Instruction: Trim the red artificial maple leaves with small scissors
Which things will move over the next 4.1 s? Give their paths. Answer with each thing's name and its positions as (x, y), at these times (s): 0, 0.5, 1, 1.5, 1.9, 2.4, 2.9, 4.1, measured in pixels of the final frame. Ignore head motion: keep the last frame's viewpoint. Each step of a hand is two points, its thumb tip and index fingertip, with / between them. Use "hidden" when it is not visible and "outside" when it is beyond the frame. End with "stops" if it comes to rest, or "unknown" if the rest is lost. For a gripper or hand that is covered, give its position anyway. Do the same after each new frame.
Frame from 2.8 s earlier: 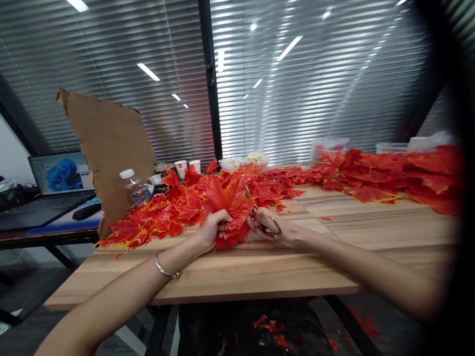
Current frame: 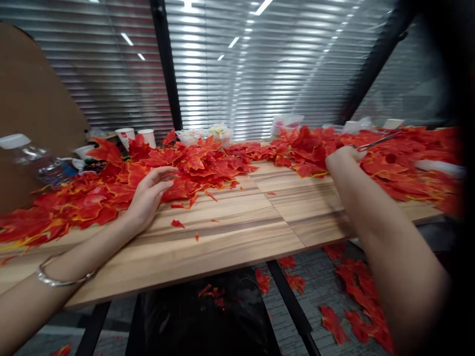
small metal scissors: hidden hidden (204, 166) (175, 169) (203, 163) (209, 173) (205, 178) (204, 182)
red artificial maple leaf sprig: hidden hidden (177, 172) (152, 186) (182, 198) (191, 195) (177, 202) (163, 206)
left hand: (173, 182)/(175, 169) (187, 207)/(192, 189) (159, 171)/(161, 165) (133, 162)/(130, 158) (134, 164)/(148, 160) (178, 184)/(180, 182) (178, 185)/(182, 181) (178, 183)/(178, 198)

